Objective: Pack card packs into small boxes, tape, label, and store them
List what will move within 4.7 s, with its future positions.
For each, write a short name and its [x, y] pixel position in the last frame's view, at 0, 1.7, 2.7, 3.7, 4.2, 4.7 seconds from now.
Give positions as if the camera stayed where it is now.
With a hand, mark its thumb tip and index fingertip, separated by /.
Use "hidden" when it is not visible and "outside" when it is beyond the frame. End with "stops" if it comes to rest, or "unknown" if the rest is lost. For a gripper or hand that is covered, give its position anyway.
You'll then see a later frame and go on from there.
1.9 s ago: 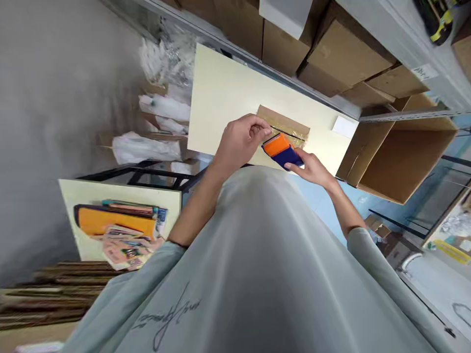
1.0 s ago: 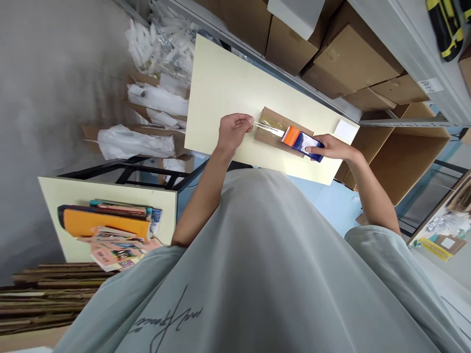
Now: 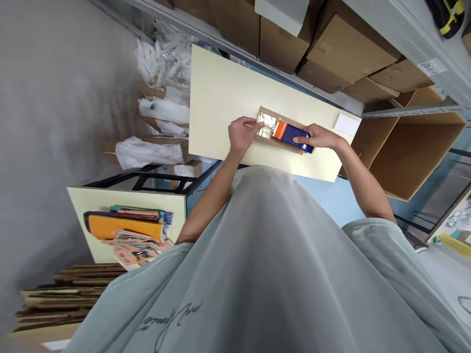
orange and blue tape dispenser: [293, 135] [329, 157] outside hidden hidden hidden
left hand: [260, 123]/[255, 123] [258, 125]/[254, 124] outside [269, 126]/[260, 123] [265, 122]/[261, 129] [261, 124]/[263, 117]
right hand: [289, 145]/[302, 144] [313, 160]/[314, 158] outside [298, 141]/[303, 134] [309, 140]/[305, 132] [304, 138]/[306, 133]

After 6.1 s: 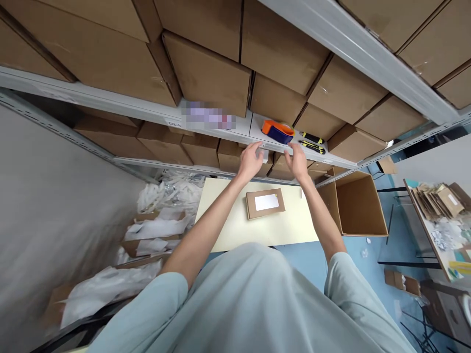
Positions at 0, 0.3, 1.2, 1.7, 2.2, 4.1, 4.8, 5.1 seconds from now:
orange and blue tape dispenser: [278, 131] [275, 130] [291, 206] [299, 222] [304, 228] [295, 206] [285, 224] [304, 218]
left hand: [261, 153]/[264, 144] [267, 158]/[271, 149] [291, 221]/[289, 217] [293, 220]/[286, 214] [299, 225]/[296, 226] [268, 205]/[268, 204] [265, 207]/[256, 207] [265, 208]/[256, 208]
right hand: [285, 152]/[284, 146] [279, 140]/[283, 133] [294, 215]/[285, 213] [302, 230]/[294, 225] [309, 238]/[304, 233] [295, 212]/[297, 210] [289, 232]/[286, 230] [304, 225]/[304, 223]

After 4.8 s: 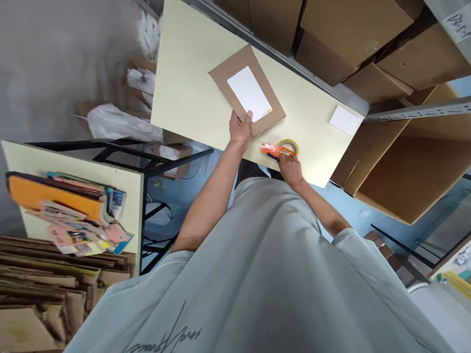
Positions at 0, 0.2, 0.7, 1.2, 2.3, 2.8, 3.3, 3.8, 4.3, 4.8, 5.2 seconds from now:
orange and blue tape dispenser: [280, 150] [309, 157] [300, 128] [268, 140] [312, 126] [269, 147] [288, 162] [286, 137] [279, 146] [310, 137] [305, 126]
small cardboard box: [247, 92] [248, 92] [248, 97] hidden [260, 115] [240, 102] [237, 102] [244, 106] [240, 111] stops
right hand: [280, 163]/[279, 158] [304, 165]/[308, 163] [300, 138]/[300, 135] [277, 147]/[271, 143] [314, 135]/[312, 133] [273, 156]/[269, 148] [289, 170]/[288, 163] [292, 145]/[288, 141] [284, 154]/[277, 146] [309, 148]/[310, 142] [302, 127]/[309, 130]

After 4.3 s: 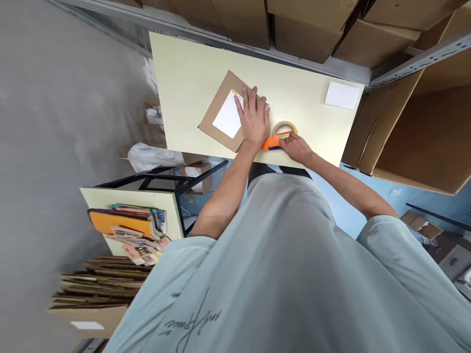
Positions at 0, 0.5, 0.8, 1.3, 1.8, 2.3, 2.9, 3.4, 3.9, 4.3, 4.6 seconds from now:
orange and blue tape dispenser: [279, 138] [309, 121] [300, 110] [298, 96] [259, 22] hidden hidden hidden hidden hidden hidden
small cardboard box: [232, 113] [233, 115] [232, 115] [229, 116] [208, 115] [208, 115] [223, 117] [224, 117] [228, 104] [246, 113] [248, 110]
left hand: [269, 103]/[267, 99] [283, 129]/[272, 113] [278, 118]/[272, 116] [274, 119]/[275, 115] [236, 77]/[241, 49] unknown
right hand: [285, 145]/[277, 138] [309, 132]/[310, 126] [295, 112]/[306, 113] [281, 97]/[293, 100] [259, 49]/[265, 30] outside [267, 118]/[272, 124] [247, 131]/[250, 132] [250, 132]/[258, 121] [259, 114]/[275, 121] [263, 104]/[275, 114]

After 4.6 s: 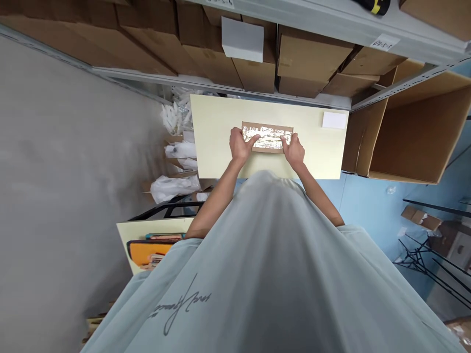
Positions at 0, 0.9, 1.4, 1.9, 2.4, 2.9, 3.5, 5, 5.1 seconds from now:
small cardboard box: [267, 138] [266, 127] [260, 132] stops
left hand: [261, 134]/[245, 133] [240, 145]/[243, 140] [232, 145]/[236, 138] [282, 136]/[285, 132] [318, 130]/[315, 122] [321, 132]/[321, 126] [319, 129]/[318, 124] unknown
right hand: [280, 133]/[287, 139] [286, 148]/[284, 146] [296, 156]/[295, 152] [325, 139]/[323, 139] [337, 127]/[337, 126] [337, 127]/[335, 126] [341, 124]/[336, 126] [318, 126]/[318, 114] [317, 127]/[318, 113]

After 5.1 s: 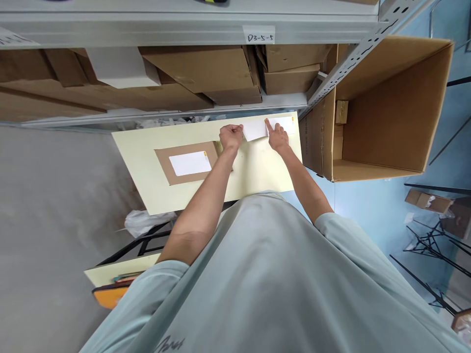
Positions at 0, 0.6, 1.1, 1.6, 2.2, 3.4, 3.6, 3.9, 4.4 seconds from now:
white label sticker: hidden [255, 128] [254, 132] [223, 179] [82, 206] [64, 204] [102, 238] [89, 225] [123, 227]
right hand: [268, 136]/[267, 120] [272, 136]/[267, 120] [272, 135]/[267, 119] [248, 135]/[256, 124] [114, 203]/[160, 191] [101, 198]/[145, 179] [113, 206]/[145, 193] [127, 218]/[146, 216] [163, 207]/[171, 207]

